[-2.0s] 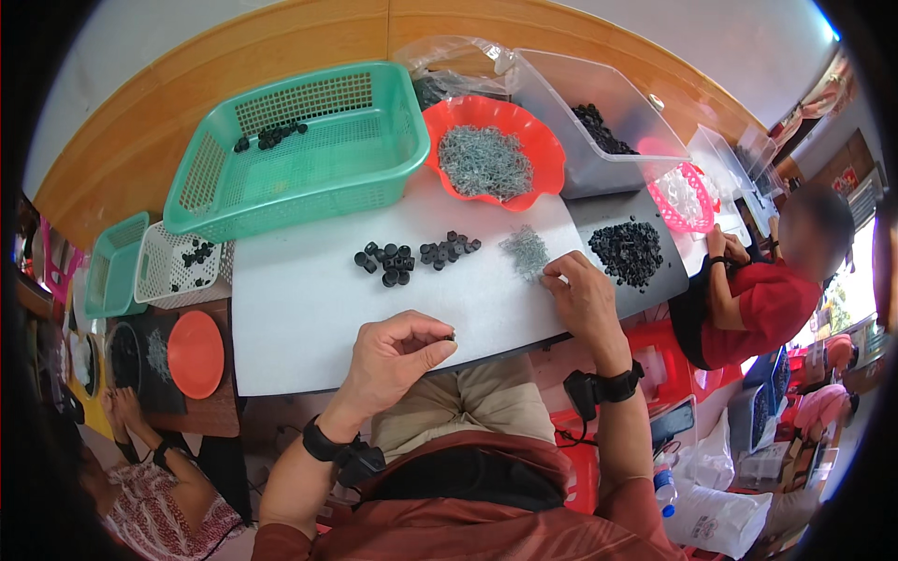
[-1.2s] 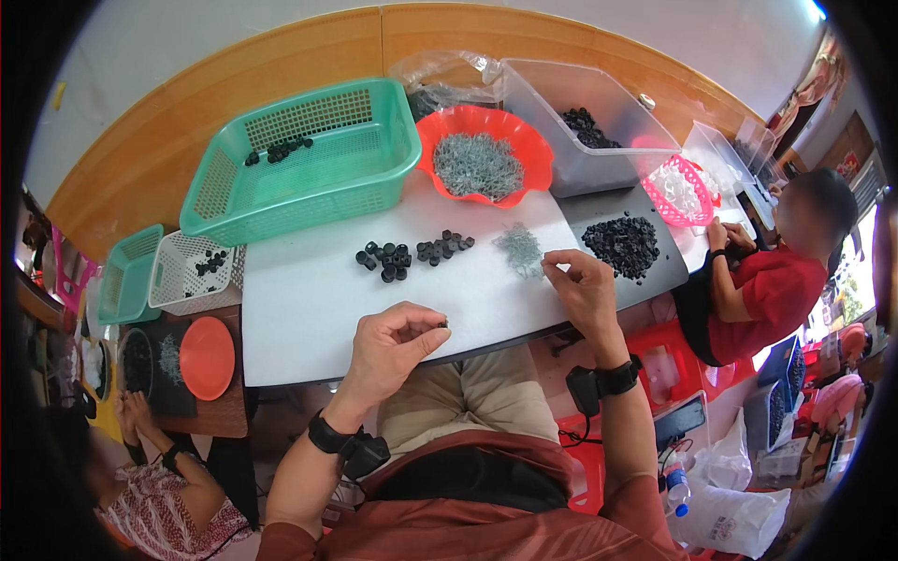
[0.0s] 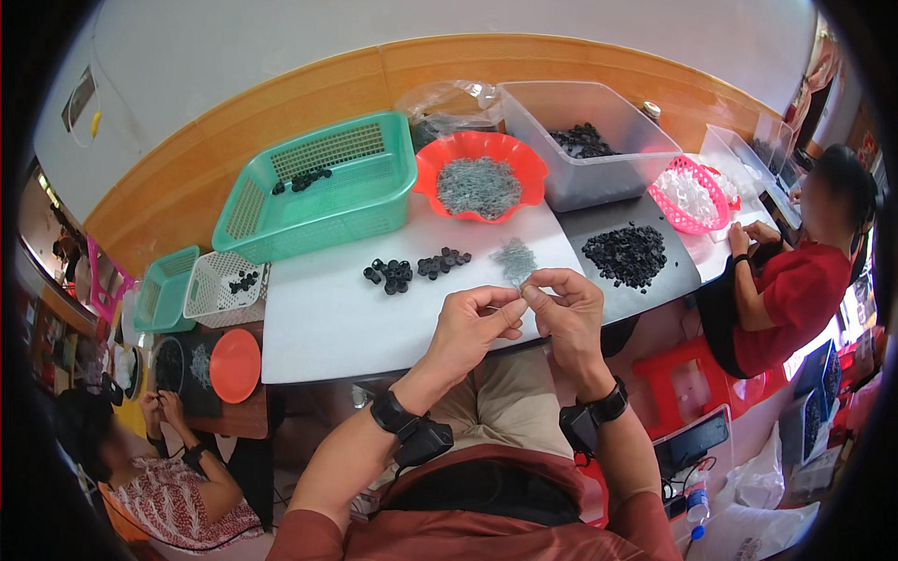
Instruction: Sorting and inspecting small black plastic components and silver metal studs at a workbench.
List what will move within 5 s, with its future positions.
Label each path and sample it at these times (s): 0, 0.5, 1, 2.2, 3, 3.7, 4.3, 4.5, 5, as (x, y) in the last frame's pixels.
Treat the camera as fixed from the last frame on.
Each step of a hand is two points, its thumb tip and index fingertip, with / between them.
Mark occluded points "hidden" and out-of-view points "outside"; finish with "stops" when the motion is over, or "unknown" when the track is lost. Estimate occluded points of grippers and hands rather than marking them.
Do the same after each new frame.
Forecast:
tiny silver metal spring: (521, 289) (520, 293) (542, 292) (534, 318) (523, 328) hidden hidden hidden hidden
left hand: (522, 303)/(524, 297) (524, 303)/(520, 299) (522, 300)/(519, 294) (526, 322)/(528, 319) (499, 324)/(514, 319) (499, 337)/(511, 332) (501, 345)/(513, 338) (503, 344)/(513, 336) (501, 348)/(509, 343)
right hand: (527, 288)/(530, 278) (526, 297)/(527, 294) (547, 294)/(543, 295) (540, 325)/(535, 320) (529, 337)/(524, 331) (525, 348)/(520, 345) (520, 357)/(516, 351) (522, 355)/(517, 347) (512, 361)/(520, 333)

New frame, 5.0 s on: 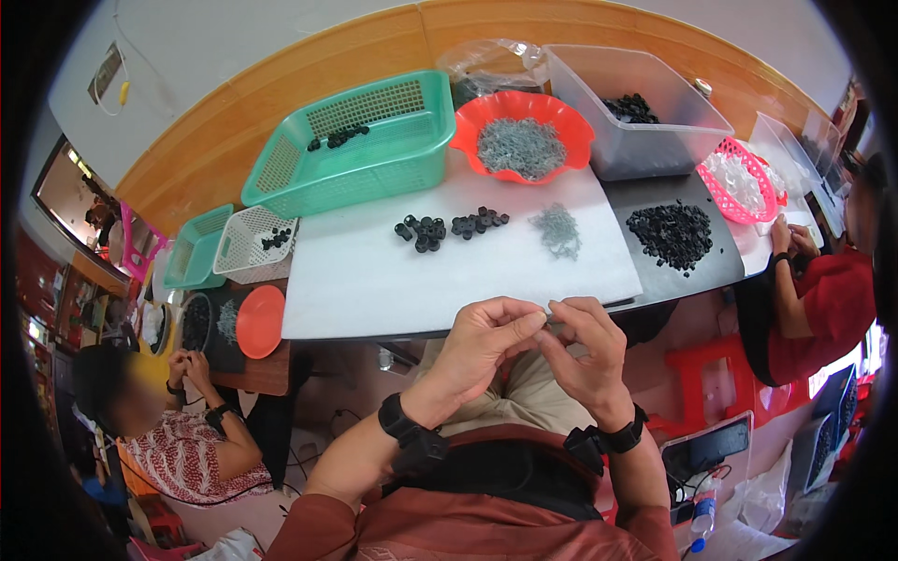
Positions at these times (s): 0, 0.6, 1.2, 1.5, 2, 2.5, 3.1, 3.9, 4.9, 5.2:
small black plastic insert: (547, 321) (539, 319) (530, 307) (527, 308) (525, 299) (528, 301) (528, 295) (526, 297) (482, 294) (479, 293)
round black plastic cap: hidden hidden hidden hidden hidden hidden (453, 275) (464, 283) stops
left hand: (531, 319)/(540, 314) (521, 309)/(530, 312) (514, 300)/(527, 289) (511, 302)/(521, 292) (450, 275)/(440, 258) (424, 256)/(421, 246) (457, 289)/(452, 270) (450, 281)/(461, 271) (447, 288)/(458, 273) (450, 290)/(463, 275)
right hand: (541, 334)/(552, 303) (530, 332)/(538, 301) (530, 318)/(536, 300) (529, 318)/(533, 302) (522, 307)/(532, 291) (526, 309)/(533, 296) (527, 305)/(531, 292) (525, 305)/(528, 294) (480, 305)/(484, 289) (477, 304)/(480, 286)

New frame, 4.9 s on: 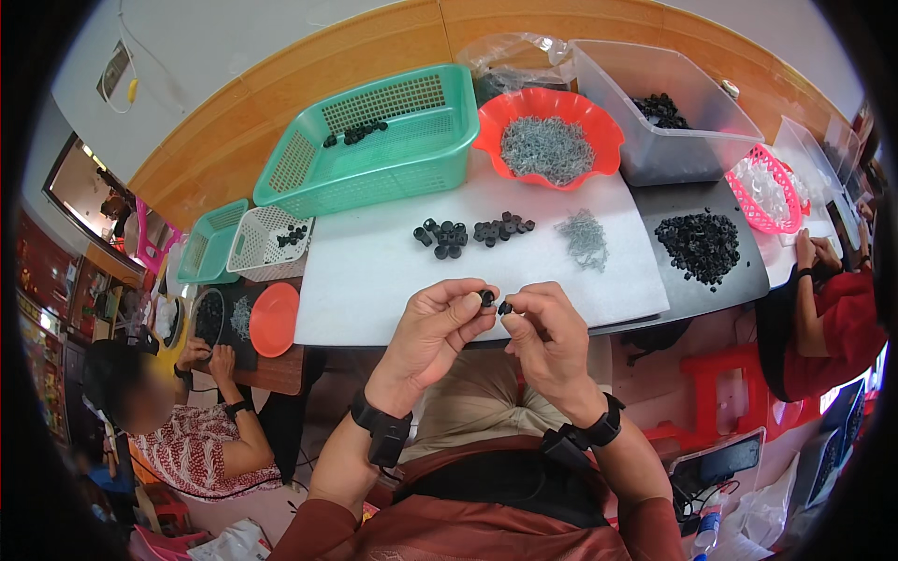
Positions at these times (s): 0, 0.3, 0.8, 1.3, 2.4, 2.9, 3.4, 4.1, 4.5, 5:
round black plastic cap: (485, 297) (490, 300) (495, 302) (496, 304) (502, 308) (504, 312) (509, 315) (512, 314) (510, 313) (515, 327)
left hand: (469, 298)/(481, 283) (472, 301)/(486, 286) (478, 305)/(492, 288) (480, 306)/(491, 294) (488, 307)/(499, 297) (492, 311)/(502, 302) (497, 314)/(507, 305) (504, 316)/(513, 308) (501, 312)/(507, 298) (504, 323)/(501, 305)
right hand: (503, 318)/(508, 301) (500, 317)/(504, 298) (500, 319)/(505, 299) (503, 318)/(503, 299) (509, 318)/(511, 303) (515, 323)/(515, 307) (517, 324)/(518, 308) (519, 322)/(522, 310) (509, 327)/(513, 300) (506, 340)/(509, 316)

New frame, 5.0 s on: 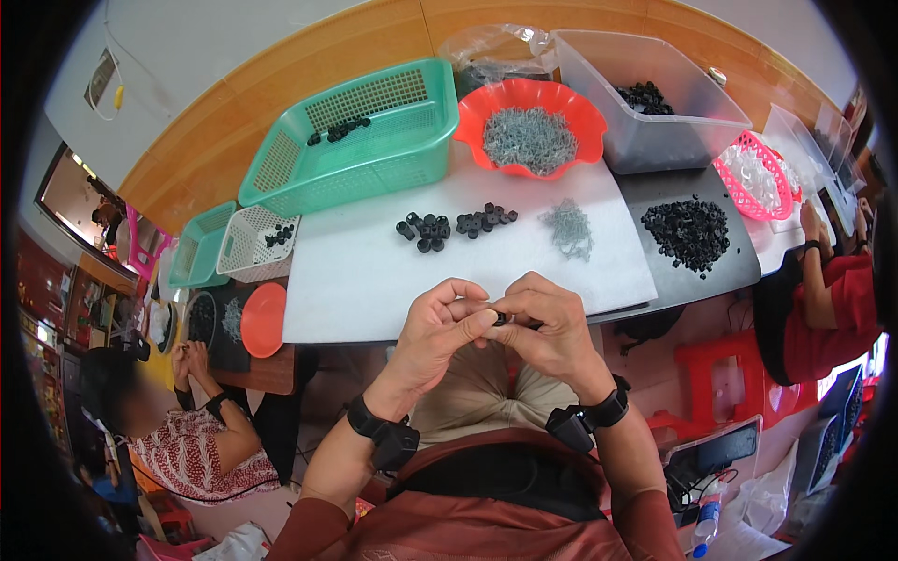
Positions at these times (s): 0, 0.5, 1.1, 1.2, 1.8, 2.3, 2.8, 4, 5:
round black plastic cap: (500, 318) (498, 318) (486, 294) (469, 271) hidden hidden hidden hidden hidden
left hand: (488, 314)/(485, 297) (487, 314)/(486, 299) (476, 294)/(473, 279) (462, 272)/(458, 259) (367, 180)/(359, 163) (413, 239)/(413, 218) (431, 242)/(429, 223) (495, 267)/(500, 250) (518, 290)/(520, 273)
right hand: (491, 331)/(493, 307) (488, 335)/(493, 310) (492, 335)/(493, 296) (493, 333)/(495, 297) (499, 329)/(498, 306) (501, 330)/(498, 308) (500, 327)/(497, 308) (584, 275)/(587, 262) (581, 256)/(570, 243)

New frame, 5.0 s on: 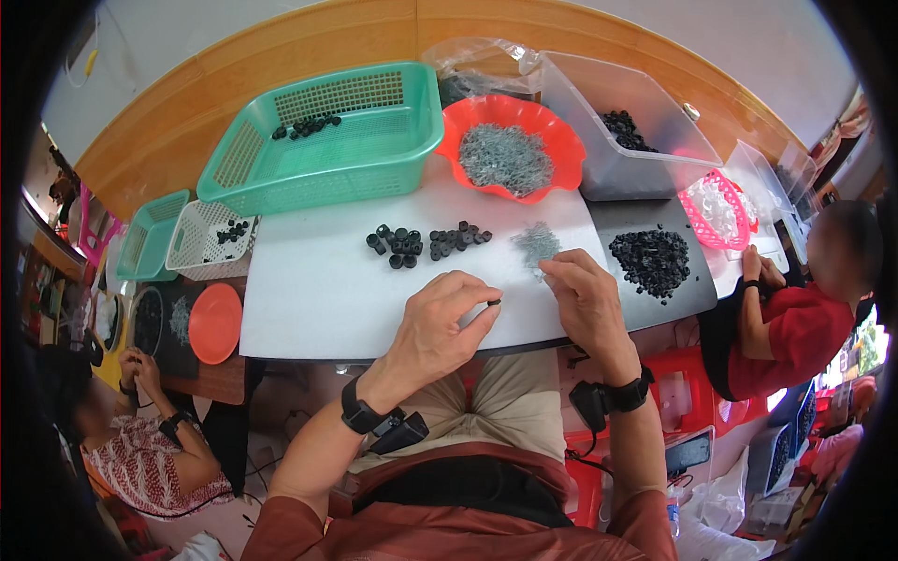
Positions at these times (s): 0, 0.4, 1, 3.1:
tiny silver metal spring: hidden (516, 303) hidden (501, 292)
left hand: (492, 312)/(495, 295) (495, 316)/(488, 281) (491, 325)/(489, 296) (441, 288)/(434, 273)
right hand: (553, 280)/(544, 267) (519, 311)/(520, 301) (506, 322)/(506, 312) (506, 306)/(515, 288)

